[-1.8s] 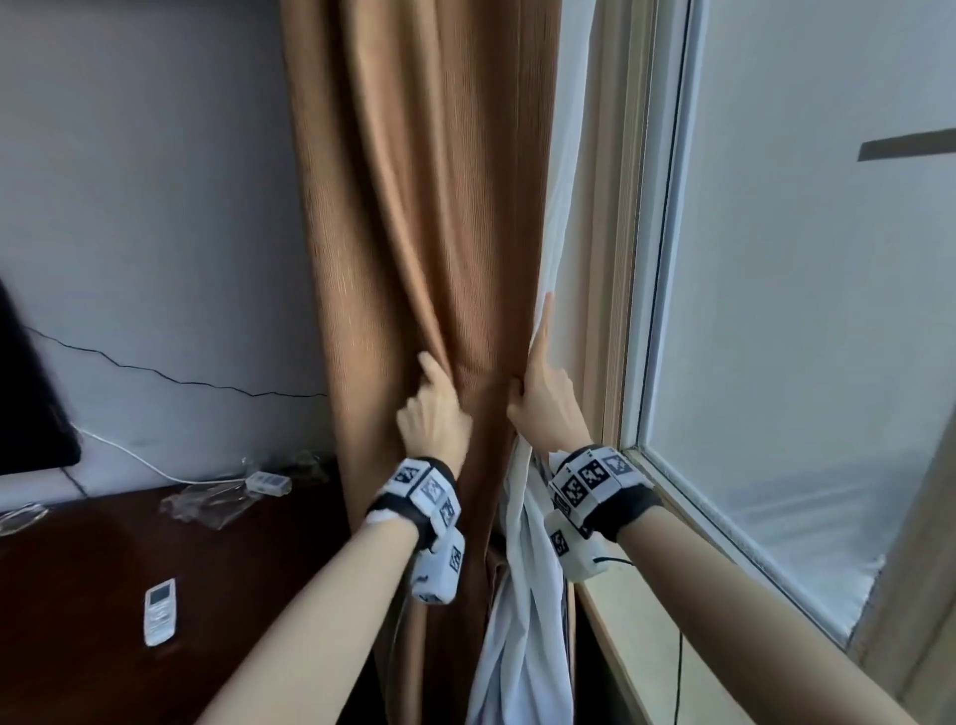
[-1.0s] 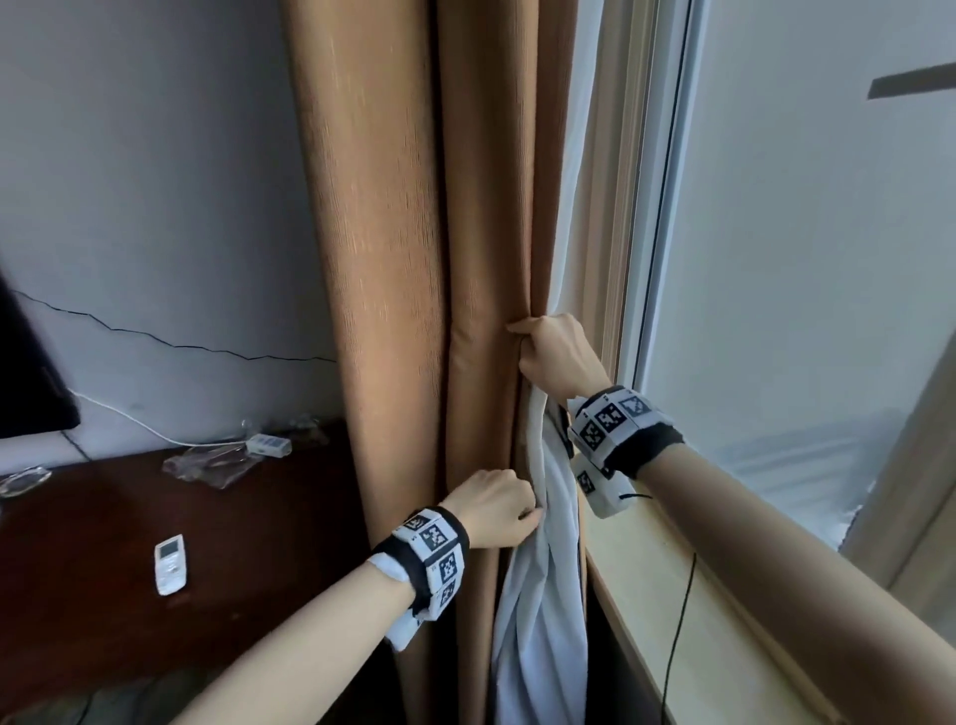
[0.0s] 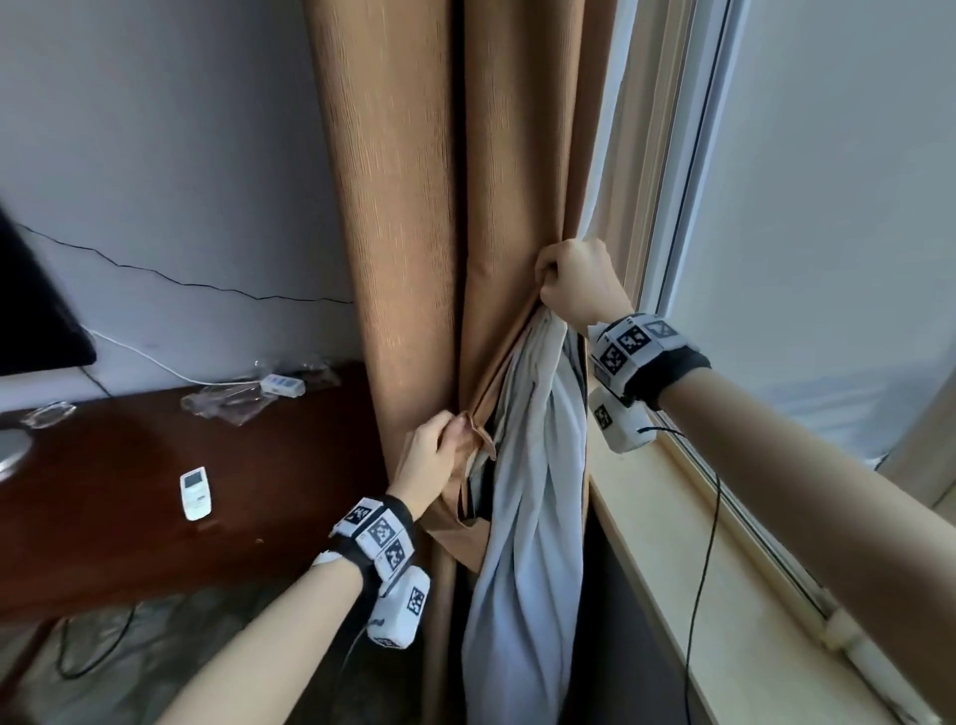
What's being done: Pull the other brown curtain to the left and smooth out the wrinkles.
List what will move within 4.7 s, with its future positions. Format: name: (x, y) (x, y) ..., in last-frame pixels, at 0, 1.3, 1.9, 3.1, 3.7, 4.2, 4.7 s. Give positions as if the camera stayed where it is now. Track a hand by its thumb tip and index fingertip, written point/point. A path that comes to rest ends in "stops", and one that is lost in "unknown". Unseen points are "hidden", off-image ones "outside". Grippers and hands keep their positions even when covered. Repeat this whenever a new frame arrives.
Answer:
brown curtain with white lining: (456, 284) (440, 287) (453, 281) (478, 258) (486, 260) (507, 251) (458, 270)
brown fabric curtain tie: (460, 508) (425, 521) (528, 544) (545, 521) stops
left hand: (462, 422)/(462, 438) (437, 528)/(431, 517) (526, 548)/(522, 534) (520, 372)/(508, 329) (476, 361)/(502, 365) (473, 313)/(460, 320) (331, 324)/(322, 332)
right hand: (565, 282)/(542, 291) (539, 284)/(516, 285) (547, 286)/(528, 286) (544, 268)/(551, 294) (555, 275)/(573, 288) (577, 275)/(587, 284) (574, 272)/(580, 279)

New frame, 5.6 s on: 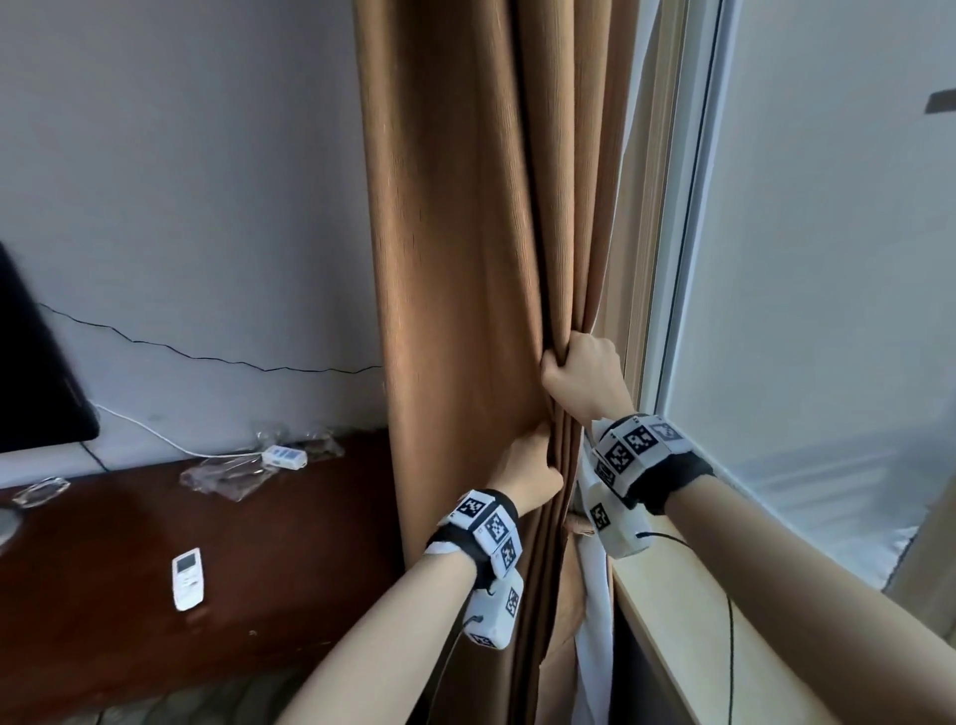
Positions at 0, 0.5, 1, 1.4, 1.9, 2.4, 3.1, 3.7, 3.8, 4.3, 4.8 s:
brown curtain with white lining: (493, 344) (493, 344) (507, 344) (517, 349) (520, 347) (509, 352) (523, 356) (531, 350) (527, 354) stops
left hand: (552, 462)/(558, 440) (392, 383)/(366, 350) (448, 416)/(434, 433) (542, 448)/(525, 464) (588, 467)/(585, 466) (452, 400)/(452, 376) (555, 440)/(540, 459) (575, 480)/(572, 452) (572, 480)/(571, 458) (462, 414)/(471, 398) (465, 385)/(451, 405)
right hand: (547, 350)/(563, 371) (565, 363)/(577, 371) (572, 355)/(577, 337) (579, 362)/(601, 277) (545, 346)/(629, 274) (566, 350)/(577, 332) (577, 358)/(586, 342) (557, 344)/(585, 332) (532, 339)/(577, 332) (572, 364)/(584, 348) (574, 359)/(586, 352)

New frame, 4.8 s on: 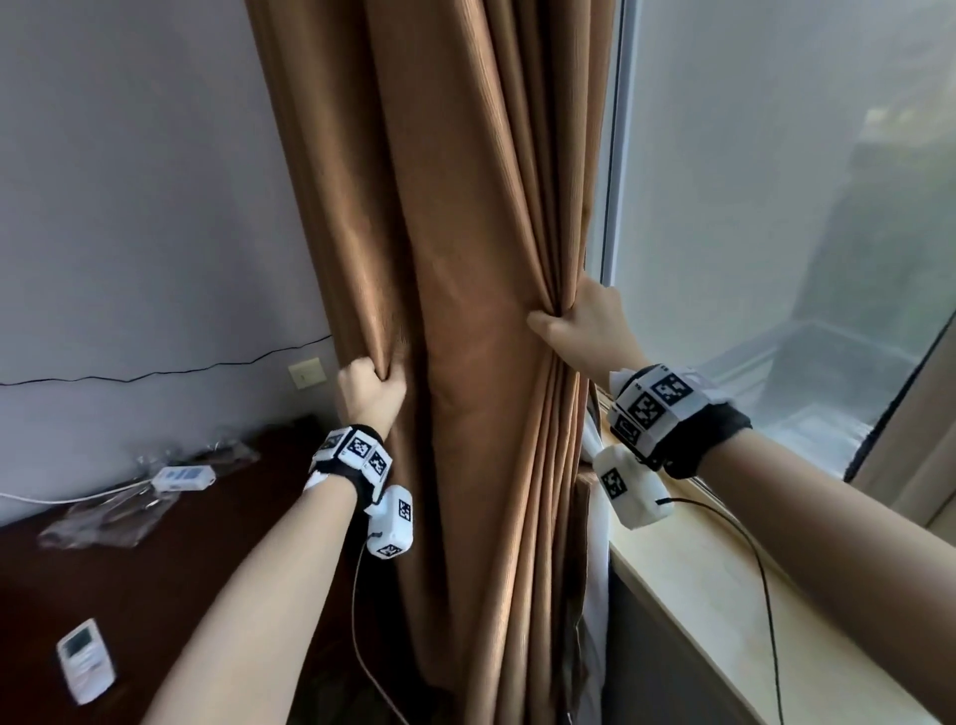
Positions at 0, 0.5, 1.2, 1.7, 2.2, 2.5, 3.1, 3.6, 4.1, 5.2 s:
left hand: (401, 362)/(389, 388) (534, 398)/(512, 427) (569, 397)/(559, 389) (359, 392)/(293, 360) (396, 368)/(341, 364) (454, 409)/(433, 401) (571, 440)/(556, 424) (507, 369)/(493, 409) (364, 364)/(313, 352) (559, 421)/(546, 413)
right hand: (535, 312)/(554, 302) (538, 313)/(548, 286) (518, 323)/(547, 283) (548, 319)/(549, 284) (542, 314)/(548, 281) (548, 323)/(548, 278) (544, 316)/(556, 292) (566, 328)/(557, 279) (556, 323)/(553, 290) (565, 333)/(557, 282)

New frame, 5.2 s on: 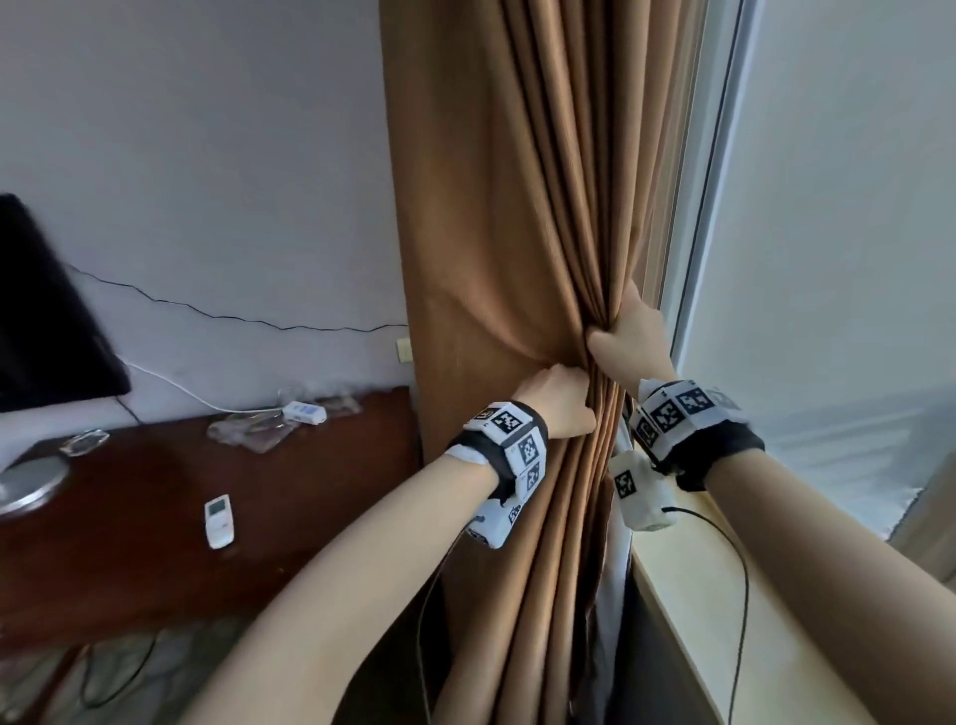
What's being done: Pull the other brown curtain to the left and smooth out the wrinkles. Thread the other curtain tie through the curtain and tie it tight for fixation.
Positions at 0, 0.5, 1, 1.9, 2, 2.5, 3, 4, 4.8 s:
brown curtain with white lining: (538, 321) (543, 325) (544, 324) (522, 332) (529, 333) (533, 318) (546, 341) (540, 329) (550, 310)
left hand: (582, 404)/(576, 397) (592, 408)/(594, 401) (420, 353)/(394, 324) (446, 360)/(433, 346) (473, 374)/(460, 368) (572, 405)/(561, 391) (498, 395)/(523, 396) (461, 339)/(461, 339) (584, 341)/(546, 342)
right hand: (600, 330)/(603, 288) (595, 330)/(611, 289) (592, 331)/(601, 294) (588, 330)/(598, 284) (584, 335)/(594, 291) (556, 331)/(576, 308) (583, 346)/(595, 298) (579, 341)/(588, 300) (549, 283)/(546, 312)

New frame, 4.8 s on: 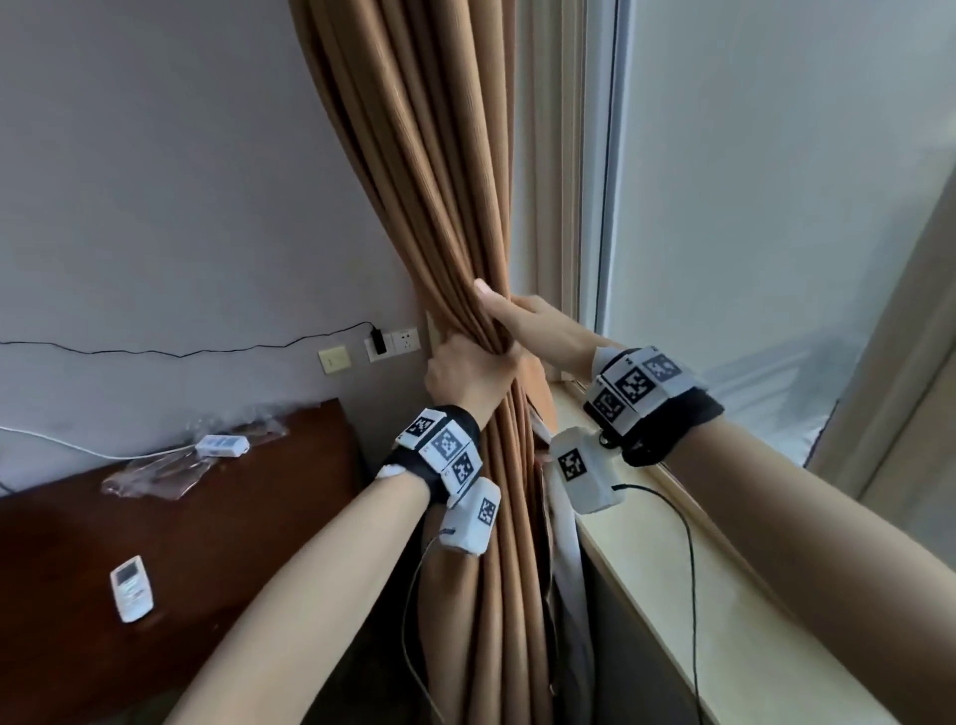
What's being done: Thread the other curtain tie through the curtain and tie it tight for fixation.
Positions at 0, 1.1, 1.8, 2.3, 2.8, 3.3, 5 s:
brown curtain with white lining: (475, 306) (475, 304) (454, 309) (454, 307) (468, 326) (473, 327) (477, 329)
brown fabric curtain tie: (538, 396) (522, 539) (454, 456) (443, 428) (453, 415) (450, 403) (464, 414)
left hand: (513, 334)/(475, 339) (487, 338)/(460, 340) (477, 347)/(459, 349) (484, 349)/(457, 336) (444, 422)/(432, 390) (414, 375)/(408, 381) (473, 371)/(474, 354)
right hand: (469, 279)/(471, 308) (500, 442)/(505, 452) (430, 431)/(517, 331) (446, 374)/(477, 338) (460, 382)/(485, 337) (461, 387)/(495, 335) (503, 394)/(486, 378)

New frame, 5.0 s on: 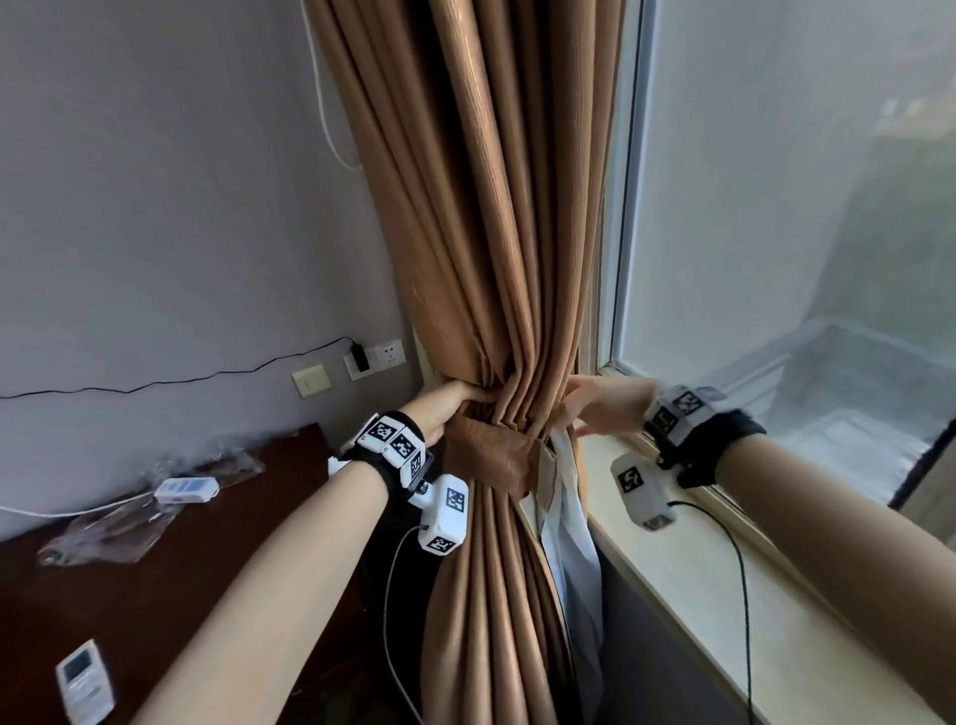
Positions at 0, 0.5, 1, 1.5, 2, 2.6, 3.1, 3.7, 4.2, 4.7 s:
brown curtain with white lining: (505, 351) (496, 345) (482, 345) (479, 330) (503, 335) (533, 328) (527, 320) (521, 325) stops
brown fabric curtain tie: (493, 453) (486, 463) (476, 456) (477, 432) (509, 436) (579, 455) (580, 446) (568, 442) stops
left hand: (504, 403)/(498, 380) (497, 404)/(495, 377) (480, 401)/(474, 375) (476, 376)/(466, 358) (503, 377)/(483, 363) (571, 403)/(558, 418) (587, 431)/(586, 421) (576, 418)/(565, 409) stops

